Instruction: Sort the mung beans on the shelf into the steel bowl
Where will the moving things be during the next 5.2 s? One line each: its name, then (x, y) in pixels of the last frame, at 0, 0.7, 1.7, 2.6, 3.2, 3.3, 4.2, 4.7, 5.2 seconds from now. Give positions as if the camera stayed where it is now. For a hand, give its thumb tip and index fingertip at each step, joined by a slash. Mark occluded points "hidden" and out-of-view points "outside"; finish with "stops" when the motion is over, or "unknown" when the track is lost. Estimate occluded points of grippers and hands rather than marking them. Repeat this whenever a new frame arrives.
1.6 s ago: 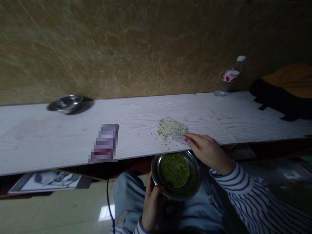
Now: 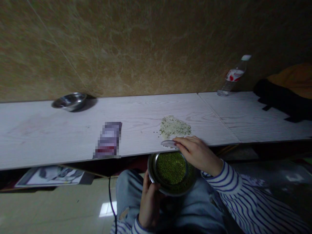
steel bowl of mung beans: (172, 173) (173, 172) (170, 173) (166, 172) (162, 171) (161, 171) (152, 170) (151, 173) (157, 177)
clear plastic scraper: (169, 144) (182, 141) (173, 131) (164, 130) (161, 130) (160, 132) (151, 140) (147, 155) (170, 148)
left hand: (158, 180)/(151, 164) (159, 180)/(153, 166) (156, 179)/(148, 167) (152, 180)/(145, 167) (149, 178)/(143, 164) (148, 178)/(141, 164) (138, 179)/(132, 166) (135, 183)/(131, 168) (145, 189)/(140, 174)
right hand: (178, 145)/(172, 141) (192, 140)/(186, 137) (180, 133)/(176, 127) (170, 131)/(166, 126) (168, 132)/(164, 127) (166, 133)/(162, 128) (161, 142)/(154, 139) (159, 157)/(151, 153) (181, 151)/(175, 145)

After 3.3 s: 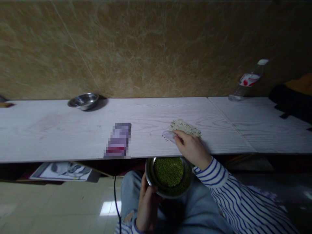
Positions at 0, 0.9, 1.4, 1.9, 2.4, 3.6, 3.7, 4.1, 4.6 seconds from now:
steel bowl of mung beans: (169, 175) (160, 174) (159, 177) (165, 182) (178, 177) (179, 171) (178, 170) (184, 171) (194, 169)
clear plastic scraper: (170, 135) (161, 143) (157, 159) (180, 153) (191, 129) (208, 123) (208, 122) (208, 123) (211, 124)
left hand: (156, 182)/(149, 167) (146, 183)/(140, 168) (143, 186)/(139, 170) (153, 193)/(147, 177) (163, 185)/(154, 169) (164, 170)/(158, 158) (163, 168)/(158, 157) (169, 171)/(163, 159) (181, 171)/(171, 159)
right hand: (176, 137)/(172, 132) (171, 146)/(164, 143) (169, 162)/(161, 157) (193, 157)/(186, 151) (200, 133)/(197, 127) (212, 127)/(213, 122) (212, 127)/(214, 123) (213, 128)/(214, 123) (219, 129)/(216, 125)

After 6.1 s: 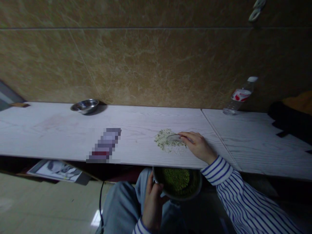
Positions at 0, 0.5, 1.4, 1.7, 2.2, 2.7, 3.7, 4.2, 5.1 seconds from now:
clear plastic scraper: (174, 138) (178, 138) (184, 152) (185, 156) (180, 158) (176, 151) (185, 153) (185, 156) (184, 154)
left hand: (160, 182)/(156, 167) (162, 185)/(158, 170) (164, 186)/(161, 170) (165, 186)/(160, 170) (164, 186)/(160, 170) (163, 186)/(159, 170) (164, 187)/(160, 171) stops
right hand: (182, 137)/(177, 134) (186, 140)/(181, 136) (194, 154)/(189, 149) (196, 157)/(190, 152) (191, 158)/(184, 154) (186, 150)/(180, 147) (196, 155)/(190, 150) stops

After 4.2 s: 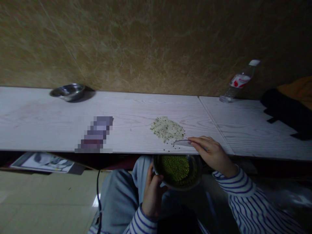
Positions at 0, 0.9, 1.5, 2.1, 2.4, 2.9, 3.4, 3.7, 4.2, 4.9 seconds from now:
steel bowl of mung beans: (177, 171) (175, 171) (176, 172) (176, 171) (175, 171) (174, 171) (166, 171) (164, 172) (175, 174) (177, 174)
clear plastic scraper: (182, 143) (181, 141) (177, 144) (178, 145) (178, 139) (177, 148) (168, 151) (172, 149) (199, 140) (195, 146)
left hand: (161, 174)/(157, 158) (160, 174)/(156, 159) (159, 174)/(155, 159) (160, 174)/(156, 160) (159, 174)/(155, 160) (162, 175)/(153, 160) (154, 177)/(146, 162) (152, 179)/(144, 163) (160, 179)/(153, 163) (162, 179)/(155, 163)
right hand: (193, 144)/(187, 140) (192, 143)/(186, 138) (188, 144)/(181, 140) (189, 145)/(182, 141) (187, 139)/(181, 136) (187, 154)/(181, 147) (180, 158)/(171, 151) (184, 157)/(176, 150) (209, 145)/(204, 138) (208, 149)/(201, 145)

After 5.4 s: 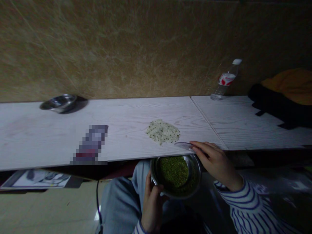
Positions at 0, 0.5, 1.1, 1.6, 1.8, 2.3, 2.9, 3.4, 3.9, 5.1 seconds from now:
steel bowl of mung beans: (175, 175) (168, 175) (170, 174) (170, 174) (170, 174) (170, 174) (173, 174) (174, 175) (174, 175) (170, 175)
clear plastic scraper: (183, 146) (162, 142) (168, 125) (165, 136) (172, 134) (171, 142) (184, 144) (182, 149) (182, 148) (176, 149)
left hand: (160, 182)/(152, 166) (153, 182)/(144, 166) (154, 180)/(148, 164) (155, 179)/(147, 164) (155, 179)/(146, 165) (156, 180)/(149, 165) (158, 182)/(149, 166) (159, 182)/(151, 166) (159, 182)/(151, 166) (155, 182)/(150, 165)
right hand: (195, 149)/(188, 144) (171, 143)/(164, 138) (176, 127)/(171, 123) (175, 137)/(168, 133) (181, 136)/(176, 132) (182, 144)/(176, 140) (194, 147)/(189, 142) (195, 150)/(188, 146) (194, 149)/(188, 145) (188, 151)/(180, 146)

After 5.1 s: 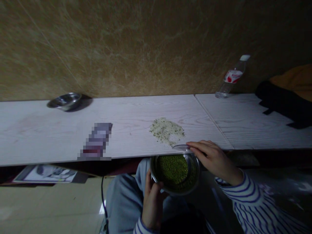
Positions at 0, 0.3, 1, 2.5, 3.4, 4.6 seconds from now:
clear plastic scraper: (181, 148) (178, 142) (179, 138) (155, 117) (158, 135) (167, 141)
left hand: (160, 179)/(154, 163) (160, 178)/(154, 164) (161, 179)/(155, 164) (154, 180)/(147, 166) (155, 180)/(146, 164) (156, 180)/(148, 164)
right hand: (193, 149)/(185, 145) (189, 142)/(182, 139) (189, 139)/(183, 135) (160, 114)/(157, 115) (166, 129)/(161, 130) (176, 138)/(169, 137)

